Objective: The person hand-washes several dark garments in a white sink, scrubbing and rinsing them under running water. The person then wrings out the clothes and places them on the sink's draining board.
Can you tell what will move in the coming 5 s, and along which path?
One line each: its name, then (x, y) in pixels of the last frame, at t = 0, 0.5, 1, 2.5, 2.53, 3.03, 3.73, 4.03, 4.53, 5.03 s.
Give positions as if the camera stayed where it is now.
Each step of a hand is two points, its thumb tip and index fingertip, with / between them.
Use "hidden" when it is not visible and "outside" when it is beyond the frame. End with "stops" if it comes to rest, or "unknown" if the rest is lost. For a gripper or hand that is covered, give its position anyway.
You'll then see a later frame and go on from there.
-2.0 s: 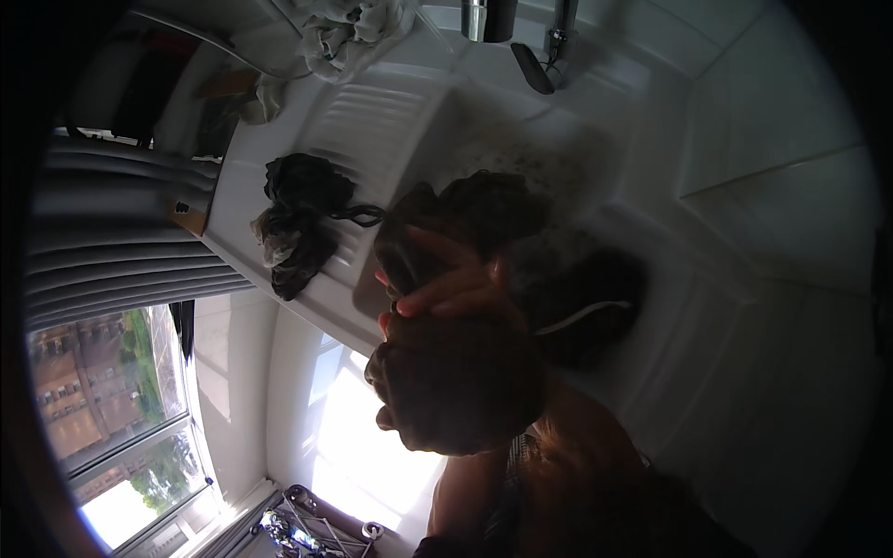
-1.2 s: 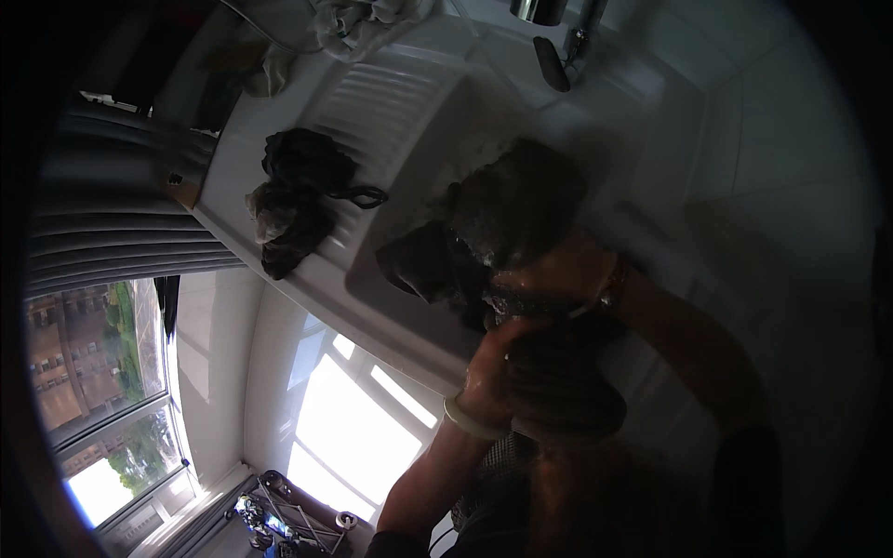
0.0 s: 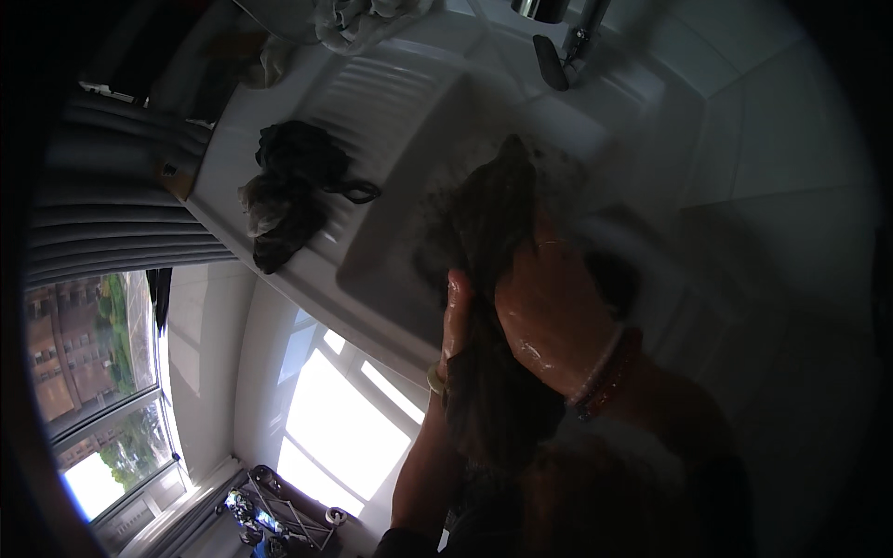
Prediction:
brown garment: (488, 307) (470, 330) (493, 336) (470, 349) (475, 345) (475, 364) (481, 384) (466, 365) (287, 292) (289, 146)
left hand: (475, 280)/(496, 250) (462, 331)/(491, 294) (490, 315)/(512, 282) (477, 313)/(489, 282) (480, 311)/(493, 280) (500, 295)/(510, 269) (517, 314)/(512, 282) (449, 265)/(482, 248) (244, 242)/(215, 174) (249, 173)/(243, 170)
right hand: (504, 297)/(509, 262) (570, 212)/(547, 212) (534, 215)/(495, 201) (523, 161)/(478, 192) (539, 158)/(487, 181) (525, 223)/(474, 188) (500, 249)/(500, 242) (513, 229)/(501, 220) (284, 254)/(315, 153) (311, 204)/(322, 183)

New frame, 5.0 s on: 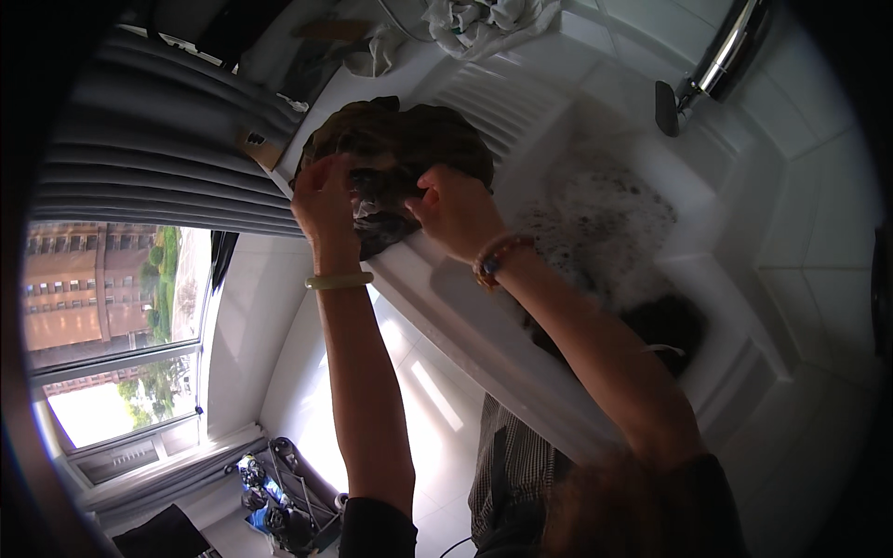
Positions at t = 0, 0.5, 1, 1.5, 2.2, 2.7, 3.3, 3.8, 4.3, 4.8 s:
brown garment: (398, 142) (392, 165) stops
dark garment with white drawstring: (656, 335) (656, 335) (656, 335) (594, 347) (597, 283) (593, 289) (583, 284) (592, 312) (612, 313) (568, 339)
left hand: (346, 161)/(338, 157) (440, 190)/(406, 168) (563, 300)/(553, 276) (564, 335)/(546, 307) (594, 329)/(576, 309) (616, 317)/(585, 294) (567, 277)/(559, 247) (504, 296)/(483, 270) (562, 320)/(561, 269) (645, 410)/(653, 390)
right hand: (411, 204)/(423, 185) (457, 236)/(444, 194) (602, 365)/(601, 301) (608, 295)/(609, 273) (651, 284)/(648, 251) (620, 308)/(614, 298) (611, 336)/(611, 297) (696, 260)/(714, 235) (672, 263)/(661, 245) (675, 194)/(659, 162)

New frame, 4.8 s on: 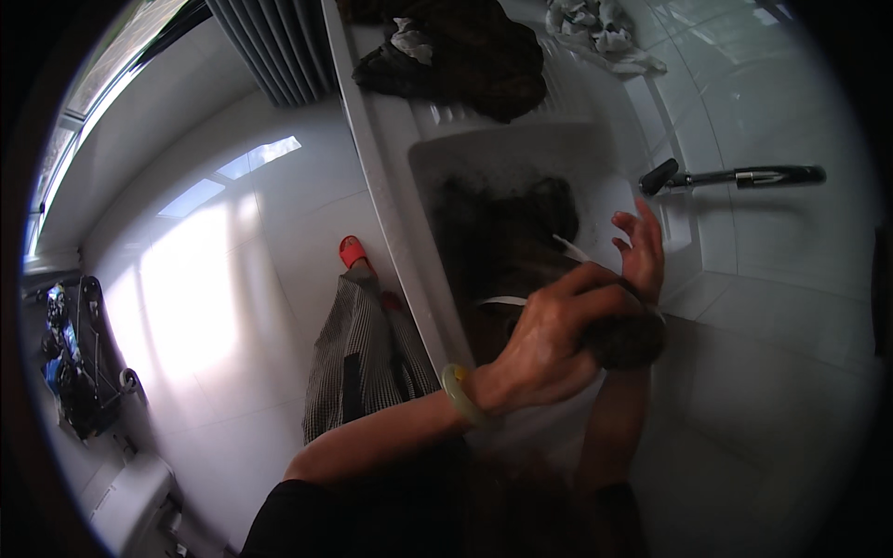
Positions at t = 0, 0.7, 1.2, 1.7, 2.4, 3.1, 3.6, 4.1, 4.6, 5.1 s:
dark garment with white drawstring: (537, 258) (604, 256) (545, 302) (526, 295) (502, 210) (522, 216) (518, 231) (510, 226) (526, 265) (527, 285)
left hand: (602, 335)/(630, 312) (598, 146)/(611, 96) (508, 188)/(478, 146) (510, 220)/(494, 190) (532, 249)/(500, 230) (531, 305)/(527, 301) (503, 310)/(505, 301) (498, 324)/(498, 317) (503, 322)/(502, 319) (497, 329)/(498, 320)
right hand: (642, 223)/(639, 200) (524, 257)/(514, 233) (566, 306)/(556, 291) (554, 300)/(552, 291) (538, 172)/(571, 169) (511, 237)/(517, 208) (503, 248)/(512, 229) (508, 262)/(513, 256) (492, 359)/(511, 348) (524, 387)/(575, 367)

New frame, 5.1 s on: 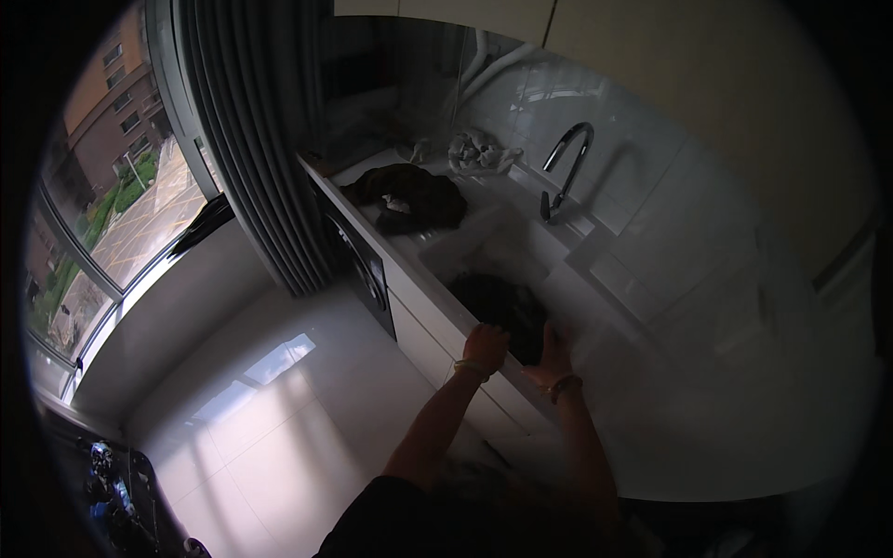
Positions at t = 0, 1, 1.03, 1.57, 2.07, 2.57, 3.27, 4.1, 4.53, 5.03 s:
dark garment with white drawstring: (502, 307) (494, 320) (494, 320) (494, 320) (494, 320) (494, 320) (494, 320) (503, 304) (484, 295) (497, 299)
left hand: (504, 347)/(502, 343) (495, 363)/(492, 354) (496, 364)/(494, 354) (489, 382)/(490, 368) (515, 396)/(514, 381) (527, 402)/(531, 387) (494, 342)/(490, 328) (472, 289)/(453, 296) (467, 291)/(447, 302) (463, 278)/(463, 283)
right hand: (532, 354)/(549, 320) (774, 457)/(789, 443) (772, 452)/(786, 438) (763, 391)/(775, 377) (746, 432)/(754, 420) (649, 463)/(650, 453) (518, 328)/(527, 321) (517, 256)/(516, 244) (481, 293)/(494, 281) (506, 276)/(500, 273)

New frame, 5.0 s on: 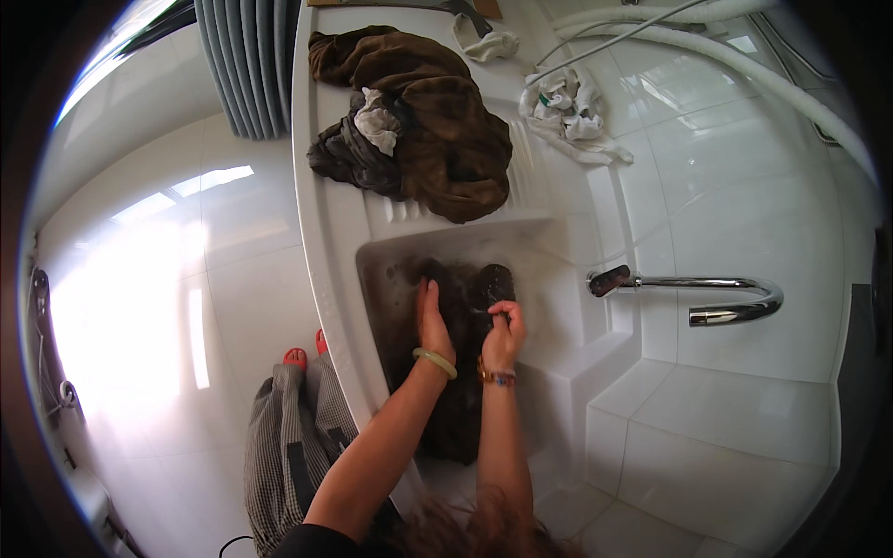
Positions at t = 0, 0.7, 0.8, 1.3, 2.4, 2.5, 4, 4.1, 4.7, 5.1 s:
dark garment with white drawstring: (463, 342) (470, 331) (475, 332) (480, 345) (480, 333) (480, 326) (492, 356) (495, 356) (477, 327) (449, 317)
left hand: (436, 285)/(434, 279) (480, 303)/(480, 268) (476, 304)/(481, 286) (462, 283)/(480, 269) (445, 282)/(466, 287) (448, 280)/(466, 286) (419, 283)/(444, 287) (419, 284)/(442, 286) (375, 272)/(433, 265) (426, 271)/(400, 258)
right hand: (496, 313)/(491, 305) (426, 353)/(471, 357) (460, 323)/(484, 333) (510, 326)/(517, 300) (465, 303)/(482, 317) (482, 289)/(493, 301) (443, 304)/(448, 300) (451, 291)/(456, 290) (577, 266)/(522, 258) (461, 261)/(480, 243)

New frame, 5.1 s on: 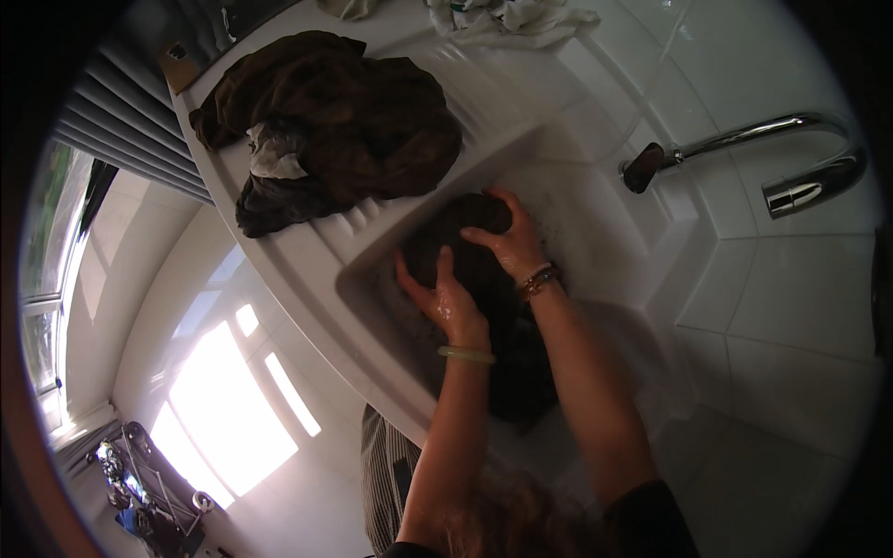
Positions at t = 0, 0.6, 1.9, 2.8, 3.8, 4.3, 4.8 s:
dark garment with white drawstring: (486, 286) (493, 287) (523, 304) (540, 308) (513, 308) (508, 311) (528, 310)
left hand: (435, 252)/(408, 250) (466, 256)/(431, 263) (470, 262)/(491, 254) (454, 268)/(490, 261) (421, 253)/(462, 204) (427, 265)/(471, 230) (439, 257)/(472, 264)
right hand: (469, 222)/(482, 191) (474, 240)/(494, 208) (484, 278)/(501, 279) (464, 324)/(490, 331) (439, 380)/(450, 346) (448, 358)/(465, 344) (496, 205)/(498, 228)

